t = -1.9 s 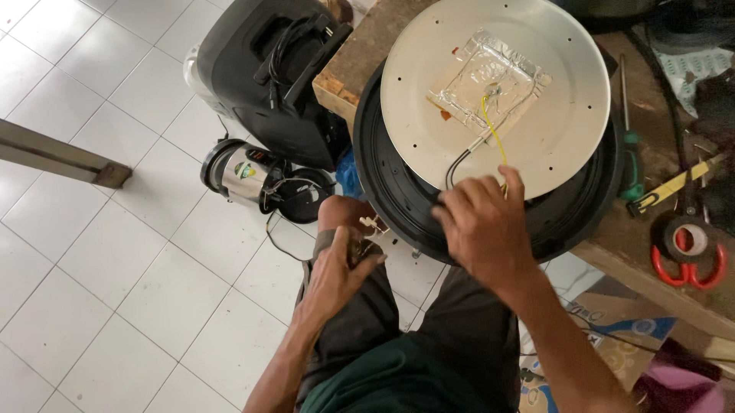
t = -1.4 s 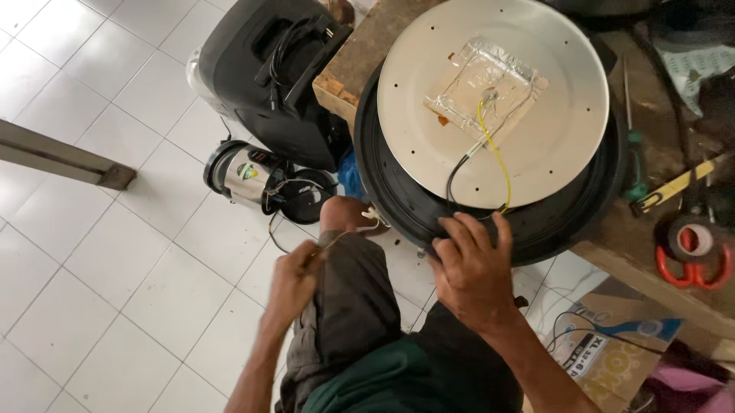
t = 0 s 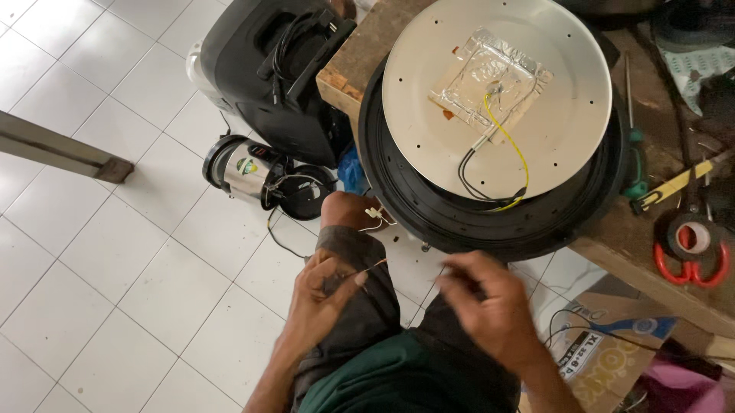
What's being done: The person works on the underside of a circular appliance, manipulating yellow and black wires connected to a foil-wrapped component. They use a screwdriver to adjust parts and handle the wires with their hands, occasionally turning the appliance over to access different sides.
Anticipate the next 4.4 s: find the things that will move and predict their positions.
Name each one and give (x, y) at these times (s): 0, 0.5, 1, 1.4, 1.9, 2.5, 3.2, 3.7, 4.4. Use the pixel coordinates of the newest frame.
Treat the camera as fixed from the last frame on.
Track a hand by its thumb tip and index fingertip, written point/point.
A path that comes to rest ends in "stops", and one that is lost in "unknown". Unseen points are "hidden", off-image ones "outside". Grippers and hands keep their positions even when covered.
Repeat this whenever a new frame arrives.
thin copper pull wire: (367, 268) (380, 282) (385, 262) (398, 251) (376, 231) (390, 232) (454, 259) (395, 284) (377, 234)
yellow wire: (524, 161) (524, 161) (528, 166) (590, 129) (566, 168) stops
left hand: (365, 282)/(357, 289) (392, 306)/(381, 275) (382, 271)/(388, 271) (397, 262)/(402, 264) (377, 246)/(380, 246) (392, 239)/(396, 242) (400, 307)/(404, 312) (400, 299)/(396, 289) (374, 247)/(377, 251)
right hand: (443, 287)/(442, 272) (406, 288)/(405, 293) (516, 214)/(524, 217) (600, 173)/(594, 176) (577, 198)/(578, 194) (442, 262)/(449, 240) (493, 240)/(487, 246) (404, 279)/(404, 283) (423, 254)/(445, 231)

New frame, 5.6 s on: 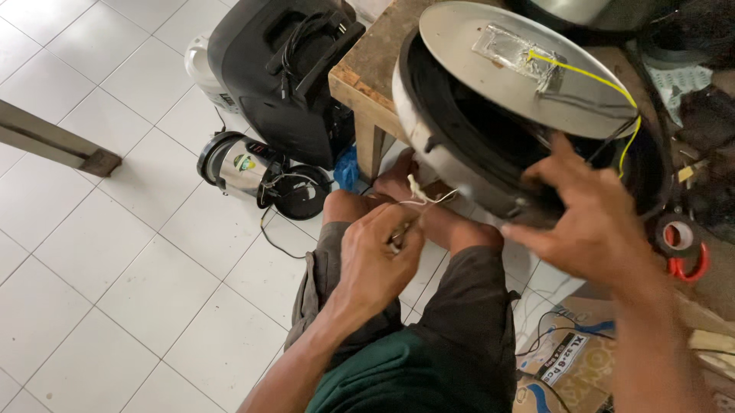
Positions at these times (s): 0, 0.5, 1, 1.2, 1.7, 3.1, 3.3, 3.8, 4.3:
round silver metal plate with foil patch: (528, 70) (527, 68) (510, 87) (505, 92) (511, 92) (522, 85) stops
round black appliance lid housing: (523, 135) (522, 131) (509, 146) (505, 149) (508, 152) (517, 146) stops
left hand: (415, 233)/(424, 225) (434, 219)/(438, 220) (424, 229)/(430, 227) (409, 242)/(416, 235) (411, 240)/(408, 242) (412, 239)/(404, 234) (406, 243)/(399, 235) (412, 239)/(398, 233) (416, 243)/(405, 236)
right hand: (510, 236)/(522, 186) (506, 235)/(523, 191) (472, 263)/(485, 225) (459, 265)/(469, 234) (443, 273)/(463, 215) (445, 221)/(444, 190) (467, 218)/(462, 199) (480, 216)/(465, 208) (484, 214)/(472, 205)

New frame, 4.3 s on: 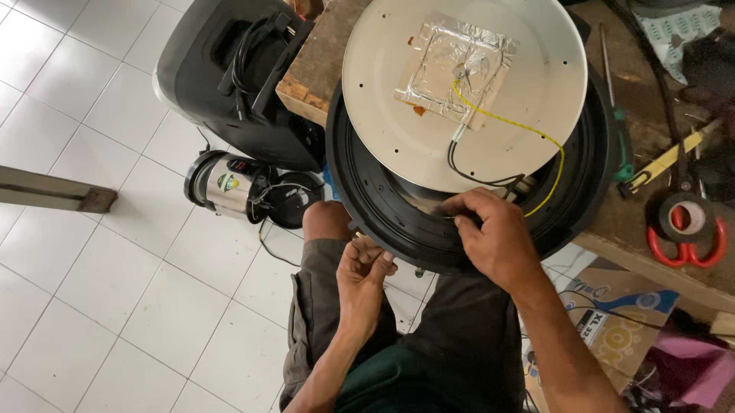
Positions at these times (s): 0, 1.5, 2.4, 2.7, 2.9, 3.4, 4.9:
thin copper pull wire: (377, 252) (446, 211) (450, 205) (451, 200) (449, 198) (444, 204) (447, 207)
yellow wire: (557, 143) (549, 150) (553, 146) (531, 152) (505, 159) stops
left hand: (392, 258)/(381, 251) (439, 218)/(448, 211) (442, 217)/(449, 210) (445, 217)/(449, 211) (442, 214)/(446, 211) (441, 212)/(447, 209) (448, 220)/(454, 208)
right hand: (458, 221)/(443, 212) (509, 224)/(508, 216) (516, 223)/(512, 216) (498, 215)/(497, 202) (469, 209)/(463, 197) (452, 213)/(445, 208) (457, 215)/(448, 205)

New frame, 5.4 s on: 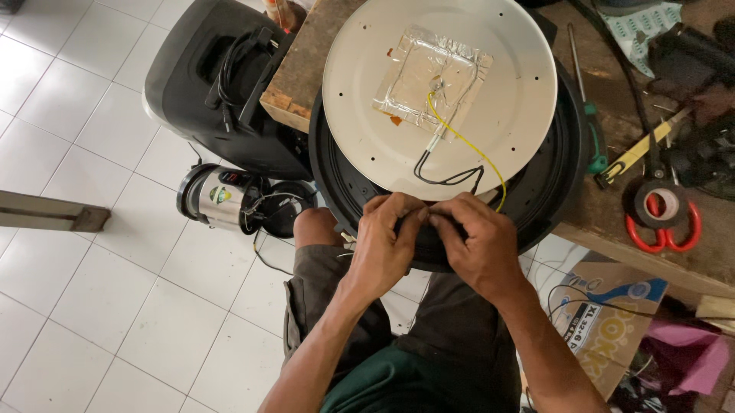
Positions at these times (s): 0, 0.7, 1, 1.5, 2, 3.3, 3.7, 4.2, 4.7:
thin copper pull wire: (428, 208) (432, 209) (430, 208) (429, 209) (430, 209) (420, 211) (418, 215) (416, 218) (371, 254)
left hand: (425, 217)/(428, 213) (428, 228)/(432, 214) (423, 228)/(433, 220) (424, 230)/(428, 231) (432, 226)/(426, 231) (425, 228)/(423, 230) (354, 225)/(348, 209) (384, 269)/(367, 254) (374, 267)/(371, 278)

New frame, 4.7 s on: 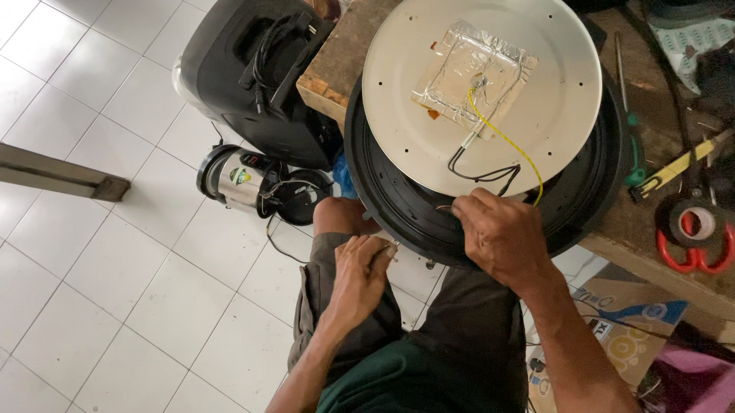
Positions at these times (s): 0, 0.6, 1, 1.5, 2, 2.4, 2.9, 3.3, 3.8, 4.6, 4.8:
round silver metal plate with foil patch: (481, 92) (481, 92) (481, 92) (481, 92) (481, 92) (483, 83) (479, 85) (476, 87) (480, 70) (504, 128) (497, 134)
thin copper pull wire: (393, 244) (373, 251) (334, 283) (351, 277) (342, 280) (347, 277) (347, 276) (338, 267) (353, 272) (335, 280) (363, 247)
yellow wire: (529, 162) (530, 155) (480, 165) (454, 176) (445, 171) (448, 172) (444, 172) (450, 175) (441, 171) (364, 255) (384, 240)
left hand: (394, 258)/(389, 269) (370, 273)/(378, 281) (333, 270)/(341, 282) (336, 290)/(322, 308) (347, 293)/(329, 299) (353, 286)/(334, 296) (344, 292)/(334, 297) (335, 279)/(327, 288) (358, 287)/(351, 295) (329, 303)/(324, 292) (364, 279)/(347, 244)
right hand: (455, 211)/(458, 216) (461, 210)/(456, 205) (426, 268)/(446, 235) (421, 275)/(436, 240) (468, 211)/(468, 187) (490, 195)/(494, 192) (490, 182)/(505, 172) (557, 154)/(600, 130) (572, 120)/(581, 98) (629, 198)/(596, 184) (602, 210)/(574, 197)

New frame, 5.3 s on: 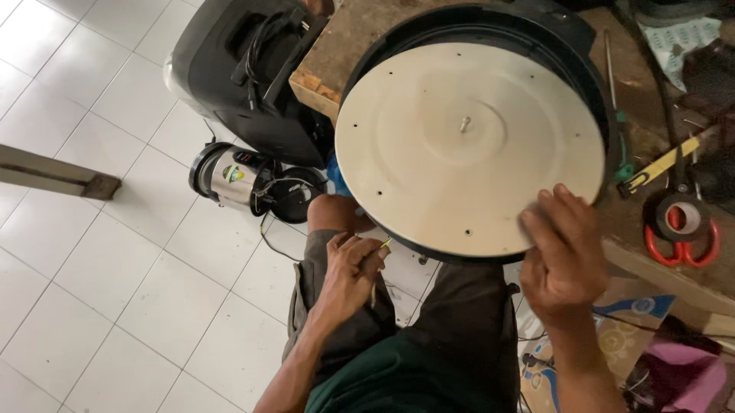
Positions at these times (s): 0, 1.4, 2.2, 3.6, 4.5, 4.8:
round silver metal plate with foil patch: (470, 149) (469, 117) (492, 93) (496, 105) (490, 99) (496, 102)
thin copper pull wire: (373, 289) (389, 280) hidden hidden hidden hidden
yellow wire: (386, 242) hidden (447, 161) (446, 170) (429, 177) (427, 181)
left hand: (388, 258)/(388, 264) (397, 246)/(398, 261) (391, 244)/(392, 256) (391, 254)/(386, 263) (389, 256)/(394, 255) (382, 258)/(379, 244)
right hand: (542, 240)/(527, 221) (491, 104)/(503, 102) (491, 78)/(499, 76) (502, 94)/(517, 92) (505, 84)/(515, 91) (511, 88)/(522, 97)

